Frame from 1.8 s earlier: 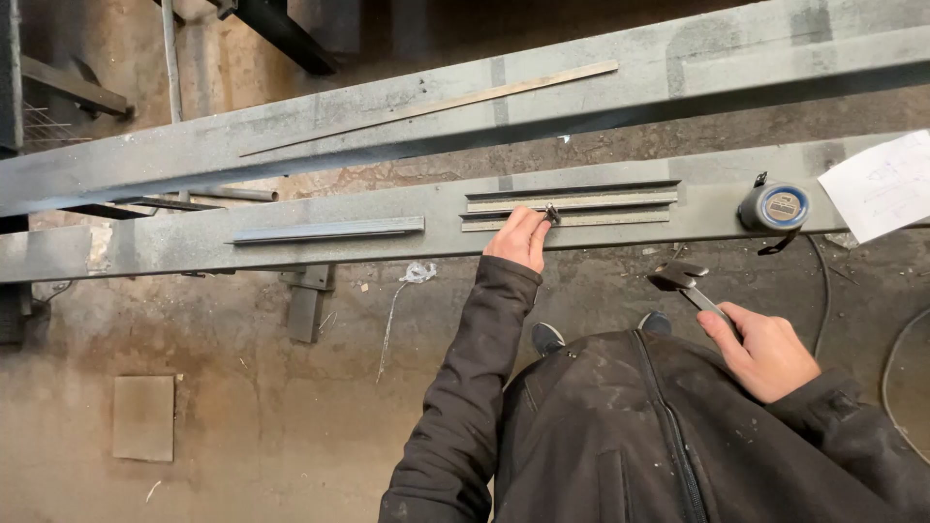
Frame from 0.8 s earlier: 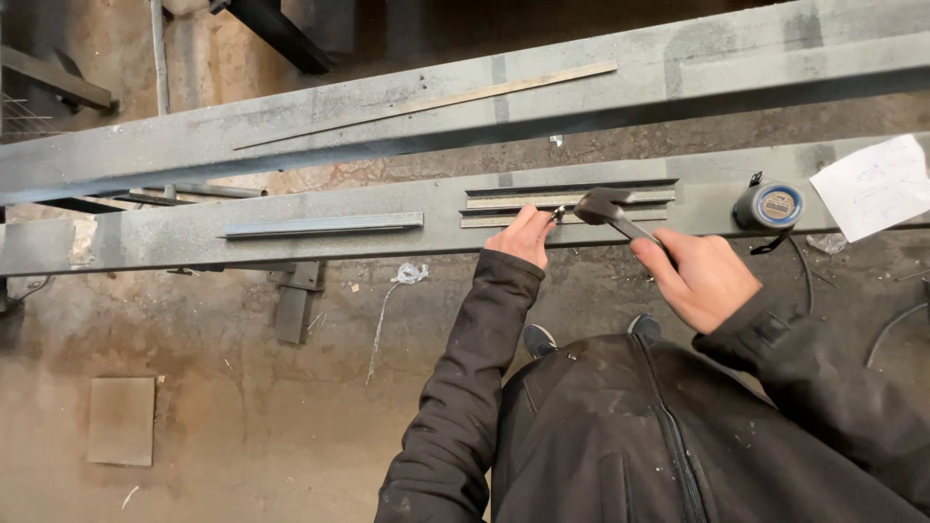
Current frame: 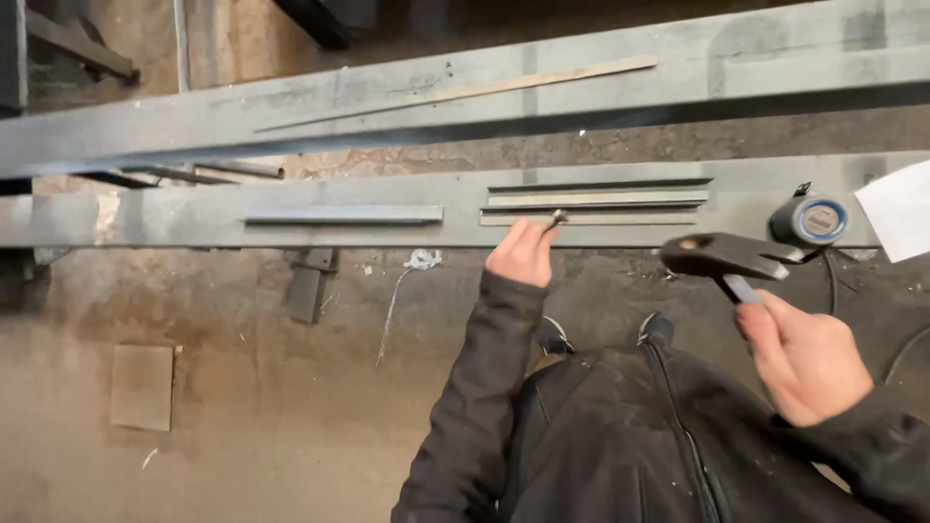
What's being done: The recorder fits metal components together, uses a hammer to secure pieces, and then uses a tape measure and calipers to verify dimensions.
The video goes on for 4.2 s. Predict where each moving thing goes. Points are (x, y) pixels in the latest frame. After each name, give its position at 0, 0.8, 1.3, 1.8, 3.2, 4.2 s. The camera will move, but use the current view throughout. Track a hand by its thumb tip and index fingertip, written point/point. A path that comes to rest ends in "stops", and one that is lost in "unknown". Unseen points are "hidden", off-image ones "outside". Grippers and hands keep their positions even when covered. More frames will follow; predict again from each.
claw hammer: (738, 285) (756, 318) (767, 314) (757, 319) (756, 311) (686, 277)
small metal punch with flat handle: (554, 221) (566, 298) (585, 316) (514, 281) (566, 231) (557, 227)
left hand: (550, 234)/(551, 228) (578, 304)/(572, 269) (600, 326)/(589, 278) (508, 299)/(520, 283) (558, 248)/(545, 260) (543, 250)/(539, 242)
right hand: (749, 314)/(745, 324) (771, 346)/(774, 367) (770, 343)/(782, 373) (754, 351)/(760, 353) (760, 346)/(760, 351) (694, 308)/(696, 315)

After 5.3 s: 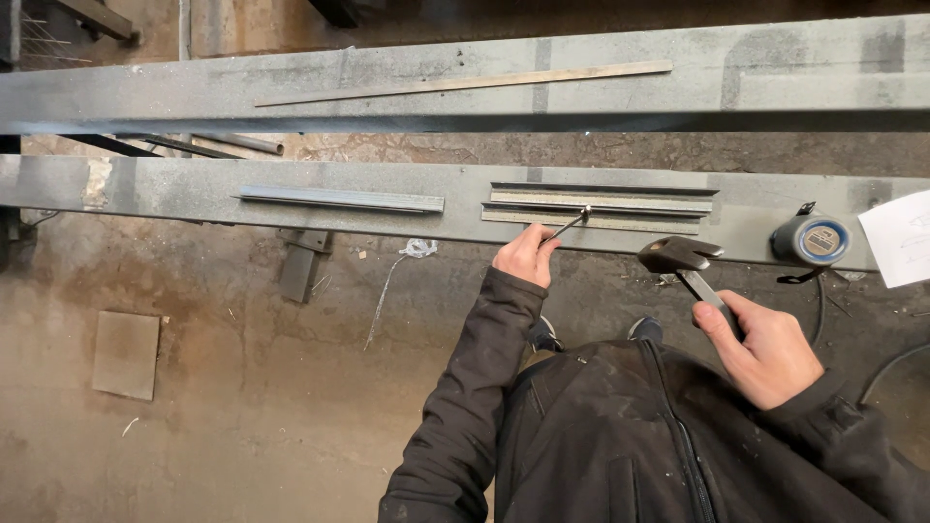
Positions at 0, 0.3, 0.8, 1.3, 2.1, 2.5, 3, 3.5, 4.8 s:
claw hammer: (695, 282) (658, 247) (647, 219) (737, 239) (744, 203) (746, 197) (749, 222) (821, 262) (695, 264)
small metal punch with flat handle: (571, 222) (575, 222) (570, 232) (537, 206) (475, 196) (479, 199) (555, 223) (665, 301) (581, 271)
left hand: (553, 243)/(549, 238) (554, 243)/(549, 237) (551, 248)/(552, 242) (525, 228)/(521, 223) (474, 222)/(476, 227) (473, 221)/(470, 227) (537, 256)/(538, 236) (644, 319)/(644, 312) (570, 281)/(566, 280)
right hand: (702, 314)/(704, 320) (671, 276)/(676, 281) (663, 244)/(687, 259) (719, 270)/(741, 278) (702, 244)/(721, 248) (687, 241)/(731, 250) (699, 257)/(731, 275) (706, 315)/(777, 308) (694, 281)/(691, 267)

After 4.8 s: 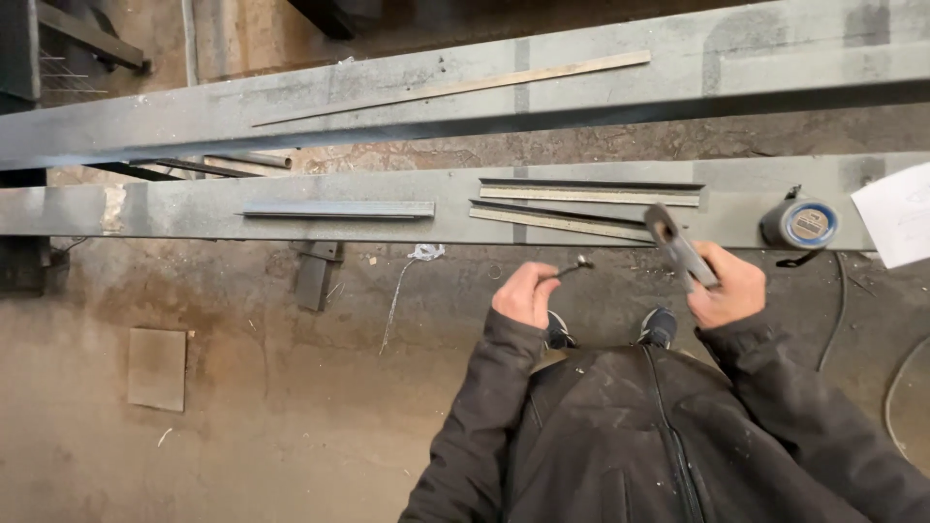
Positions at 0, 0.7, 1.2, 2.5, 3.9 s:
claw hammer: (686, 257) (726, 228) (731, 229) (729, 226) (759, 236)
small metal punch with flat handle: (570, 269) (631, 236) (656, 218) stops
left hand: (559, 279)/(555, 278) (620, 245)/(613, 240) (643, 228)/(639, 225) (651, 214)/(643, 208) (637, 220)/(644, 213)
right hand: (686, 274)/(682, 260) (687, 245)/(702, 261) (692, 244)/(706, 256) (693, 239)/(705, 252) (756, 265)/(756, 259)

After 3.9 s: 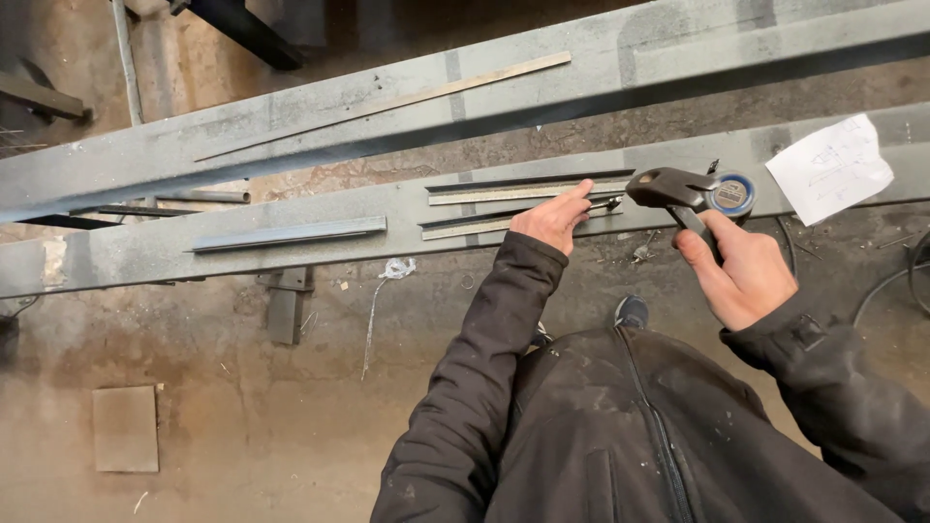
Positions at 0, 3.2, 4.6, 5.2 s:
claw hammer: (686, 214) (907, 125) hidden hidden
small metal punch with flat handle: (602, 203) (431, 247) (405, 256) (415, 266)
short steel angle bar: (523, 222) (523, 222) (512, 247) (511, 256)
left hand: (580, 213)/(585, 205) (431, 266)/(434, 259) (425, 262)/(411, 255) (429, 274)/(421, 268)
right hand: (687, 241)/(688, 236) (881, 157)/(887, 137) (590, 233)/(584, 223) (566, 243)/(562, 237)

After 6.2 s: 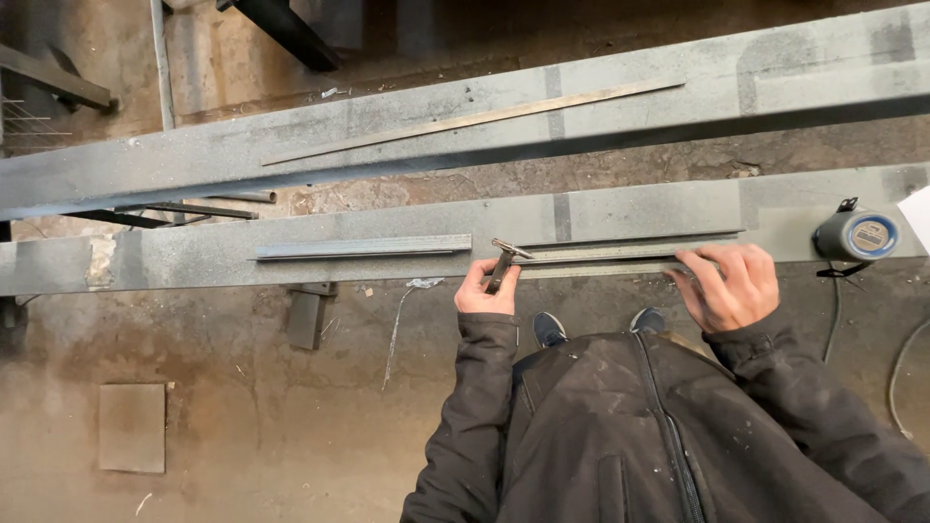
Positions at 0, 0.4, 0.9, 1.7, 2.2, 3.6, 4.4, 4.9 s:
small metal punch with flat handle: (503, 264) (502, 261) (501, 277) (509, 282) (507, 279) (508, 281) (722, 241) (720, 240)
left hand: (515, 272)/(501, 269) (513, 269)/(499, 268) (522, 277)/(498, 273) (526, 289)/(508, 286) (522, 286)/(503, 283) (527, 282)/(506, 284) (704, 245)/(704, 242) (712, 239)/(700, 243)
right hand: (677, 263)/(681, 248) (704, 263)/(689, 252) (701, 275)/(690, 266) (694, 271)/(687, 256) (724, 268)/(749, 246) (714, 271)/(736, 248) (805, 289)/(816, 267) (764, 250)/(762, 230)

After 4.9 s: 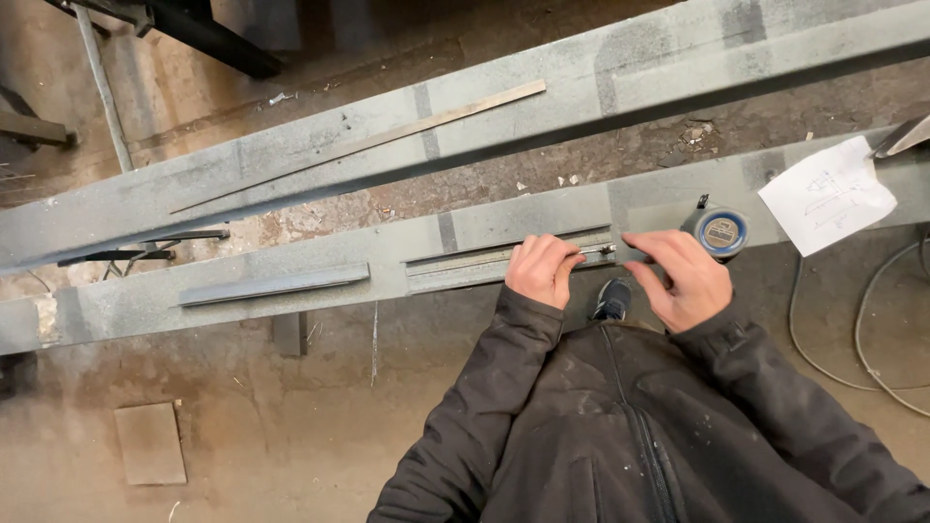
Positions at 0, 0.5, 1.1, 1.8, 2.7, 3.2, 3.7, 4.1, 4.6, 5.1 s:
claw hammer: (907, 139) (907, 139) (907, 139) (907, 139) (907, 139) outside outside (667, 294) (730, 294) (742, 286)
small metal punch with flat handle: (596, 250) (594, 250) (597, 251) (597, 250) (594, 245) (597, 245) (600, 250) (594, 251) (593, 247) (513, 260)
left hand: (587, 250)/(579, 254) (583, 248)/(581, 250) (582, 249)/(584, 251) (573, 246)/(583, 250) (574, 252)/(578, 248) (581, 247)/(584, 247) (576, 256)/(585, 247) (572, 258)/(580, 253) (568, 257)/(577, 250) (502, 271)/(501, 261)
right hand: (630, 259)/(625, 240) (615, 248)/(610, 240) (615, 250)/(613, 244) (616, 251)/(614, 245) (897, 236)/(912, 216) unknown

